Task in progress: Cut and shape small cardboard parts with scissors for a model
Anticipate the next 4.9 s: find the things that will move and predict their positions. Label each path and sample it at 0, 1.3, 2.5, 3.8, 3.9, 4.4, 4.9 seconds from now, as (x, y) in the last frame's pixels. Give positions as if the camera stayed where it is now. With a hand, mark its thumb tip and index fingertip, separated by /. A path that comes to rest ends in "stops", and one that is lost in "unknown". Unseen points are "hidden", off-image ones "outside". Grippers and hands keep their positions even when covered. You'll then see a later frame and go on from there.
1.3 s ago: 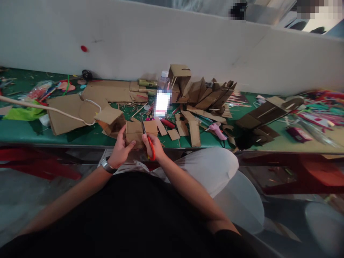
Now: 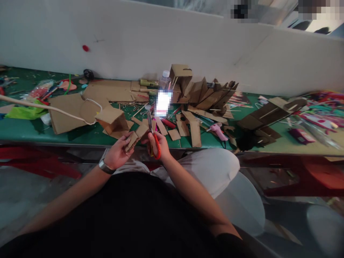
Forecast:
red and yellow scissors: (154, 140) (163, 129) (162, 127) (151, 142) (151, 143) (150, 144) (147, 146)
small creased cardboard piece: (132, 140) (145, 156) (147, 160) (125, 132) stops
left hand: (132, 140)/(133, 133) (139, 159)/(145, 143) (142, 162)/(146, 138) (122, 136)/(117, 130) (122, 136)/(117, 130) (122, 138)/(116, 130) (121, 136)/(119, 129)
right hand: (148, 132)/(146, 136) (156, 126)/(163, 121) (159, 129)/(163, 116) (153, 146)/(145, 133) (153, 147)/(145, 133) (145, 152)/(144, 136) (145, 147)/(142, 142)

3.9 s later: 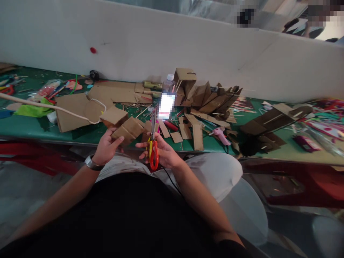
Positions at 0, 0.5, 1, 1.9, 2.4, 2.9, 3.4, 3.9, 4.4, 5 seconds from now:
red and yellow scissors: (154, 145) (152, 146) (150, 147) (150, 154) (147, 155) stops
left hand: (125, 136)/(120, 130) (125, 139)/(119, 130) (123, 136)/(122, 129) (120, 133)/(120, 127) (129, 137)/(126, 128) (129, 136)/(127, 128) (128, 134)/(125, 125) stops
right hand: (156, 149)/(148, 135) (147, 153)/(147, 137) (148, 148)/(144, 143) (149, 153)/(144, 156) (142, 153)/(140, 156) (140, 156)/(141, 156) (141, 151)/(138, 152) (140, 150)/(140, 153) stops

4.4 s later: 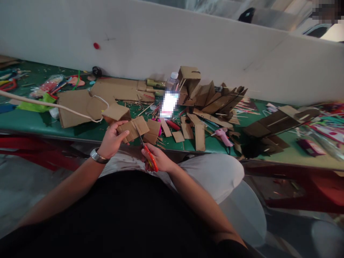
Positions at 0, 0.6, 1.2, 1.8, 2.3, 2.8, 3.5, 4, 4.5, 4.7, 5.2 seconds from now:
red and yellow scissors: (147, 151) (147, 152) (151, 152) (151, 152) (150, 145) (150, 136) (159, 128) (163, 130) (173, 128) (159, 140) (157, 146)
small creased cardboard piece: (132, 130) (131, 130) (136, 134) (136, 135) (135, 129) (131, 123) (128, 133) (135, 142) (131, 144) (133, 149) (137, 156)
rectangular cardboard cutout: (153, 131) (153, 131) (153, 131) (153, 131) (153, 131) (153, 131) (153, 131) (153, 131) (156, 134) (148, 156) (149, 161)
small cardboard cutout: hidden hidden (147, 130) (148, 131) (146, 125) (146, 118) hidden hidden hidden hidden hidden
left hand: (131, 131)/(128, 122) (130, 131)/(127, 122) (135, 135)/(133, 126) (136, 135)/(134, 127) (135, 130)/(134, 121) (134, 123)/(133, 114) (132, 132)/(130, 124) (138, 141)/(132, 134) (134, 142)/(132, 137) (137, 147)/(138, 138) (137, 138)/(145, 146)
right hand: (140, 149)/(141, 152) (139, 149)/(141, 152) (141, 147)/(143, 152) (140, 147)/(144, 152) (138, 138)/(142, 145) (135, 126)/(142, 135) (153, 119)/(152, 125) (156, 132)/(161, 127) (160, 131)/(165, 126) (152, 151)/(153, 143) (153, 154)/(149, 147)

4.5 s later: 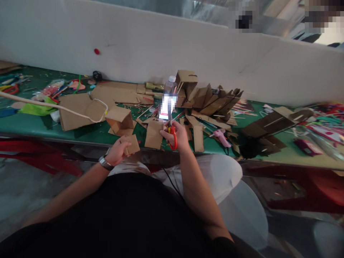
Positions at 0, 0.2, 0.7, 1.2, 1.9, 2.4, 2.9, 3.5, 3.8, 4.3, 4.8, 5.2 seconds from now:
red and yellow scissors: (171, 130) (158, 141) (157, 148) (155, 141) (150, 139) (151, 131) (143, 149) (140, 154) (138, 156) (138, 154) (142, 144) (140, 147)
small creased cardboard piece: (131, 145) (133, 151) (136, 157) (142, 154) (144, 161) (142, 157) (133, 151) (131, 148) (131, 148) (131, 148) (132, 143) (131, 143)
rectangular cardboard cutout: (154, 135) (147, 156) (149, 161) hidden hidden hidden hidden hidden hidden hidden hidden hidden
left hand: (133, 143)/(131, 139) (136, 149)/(138, 140) (137, 140)/(145, 148) (139, 145)/(141, 140) (142, 155)/(144, 135) (138, 151)/(144, 136) unknown
right hand: (159, 133)/(164, 128) (152, 152)/(152, 144) (152, 155)/(149, 149) (146, 148)/(150, 138) (149, 143)/(148, 132) (152, 138)/(149, 126) (148, 155)/(140, 146) (142, 161)/(136, 154) (139, 161)/(134, 154) (141, 159)/(135, 153) (139, 155)/(140, 144) (135, 158)/(138, 145)

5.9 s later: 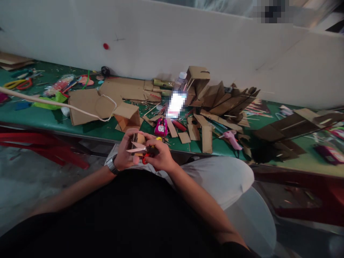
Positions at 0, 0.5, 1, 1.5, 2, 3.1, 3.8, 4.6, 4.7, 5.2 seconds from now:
red and yellow scissors: (146, 150) (150, 148) (151, 147) (151, 147) (150, 149) (158, 144) (165, 140) (159, 143) stops
small creased cardboard piece: (139, 144) (141, 142) (144, 143) (143, 141) (143, 144) (144, 152) (145, 150) (145, 152) (145, 152) (143, 148)
left hand: (139, 164)/(139, 133) (143, 160)/(140, 131) (146, 160)/(142, 132) (145, 156)/(141, 131) (145, 158)/(142, 133) (144, 159)/(151, 140) (141, 153)/(146, 149) (137, 153)/(152, 157) (136, 152)/(153, 153) (145, 148)/(145, 139)
right hand: (142, 157)/(144, 147) (143, 157)/(148, 146) (143, 161)/(151, 143) (142, 159)/(150, 144) (143, 159)/(149, 147) (150, 157)/(157, 142) (157, 142)/(161, 137) (149, 152)/(158, 140) (150, 149)/(159, 139) (149, 149)/(157, 139)

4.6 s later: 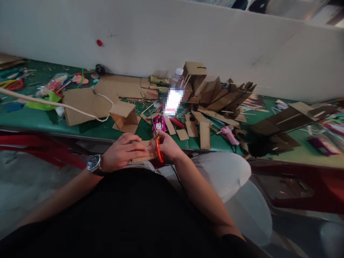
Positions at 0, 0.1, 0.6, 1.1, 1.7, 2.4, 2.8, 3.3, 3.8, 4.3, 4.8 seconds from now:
red and yellow scissors: (157, 141) (157, 141) (156, 140) (162, 137) (151, 145) (148, 151) (148, 154) (148, 154) (147, 152) stops
small creased cardboard piece: (143, 150) (143, 150) (141, 147) (140, 144) (127, 128) (132, 129) (135, 126) (136, 128) stops
left hand: (135, 152)/(151, 155) (134, 151)/(151, 151) (143, 146)/(143, 137) (139, 142)/(137, 138) (123, 127)/(122, 126) (133, 127)/(131, 125) (135, 124)/(133, 122) (136, 126)/(135, 124) stops
right hand: (148, 150)/(156, 138) (148, 147)/(157, 137) (147, 147)/(155, 137) (152, 135)/(156, 132) (142, 144)/(146, 142) (139, 159)/(144, 144) (142, 152)/(144, 148) (140, 155)/(142, 149) (142, 146)/(140, 147) stops

